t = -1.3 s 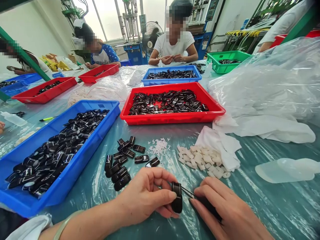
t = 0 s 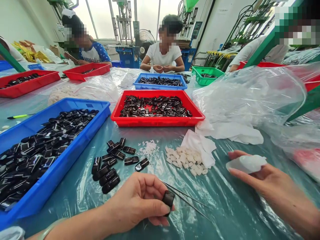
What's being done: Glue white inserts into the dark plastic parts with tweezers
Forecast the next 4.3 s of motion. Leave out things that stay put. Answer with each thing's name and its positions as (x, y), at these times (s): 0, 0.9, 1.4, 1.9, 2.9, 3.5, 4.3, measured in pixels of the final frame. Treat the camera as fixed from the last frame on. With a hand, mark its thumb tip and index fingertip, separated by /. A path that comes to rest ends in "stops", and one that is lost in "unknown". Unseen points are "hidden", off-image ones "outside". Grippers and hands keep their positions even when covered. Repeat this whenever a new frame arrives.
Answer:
small black plastic part: (168, 201) (170, 212) (171, 214) (169, 215) (171, 218) stops
translucent white glue bottle: (246, 164) (186, 185) (184, 190) (188, 195) (184, 194) (187, 196) (186, 196)
left hand: (176, 210)/(168, 197) (173, 220)/(175, 213) (174, 220)/(176, 214) (172, 219)/(177, 214) (172, 227)/(177, 221) (172, 226)/(177, 221) (174, 227)/(178, 224)
right hand: (237, 163)/(233, 153) (199, 178)/(176, 166) (197, 191)/(175, 173) (201, 196)/(179, 178) (196, 197)/(175, 179) (201, 188)/(178, 180) (198, 201)/(176, 183)

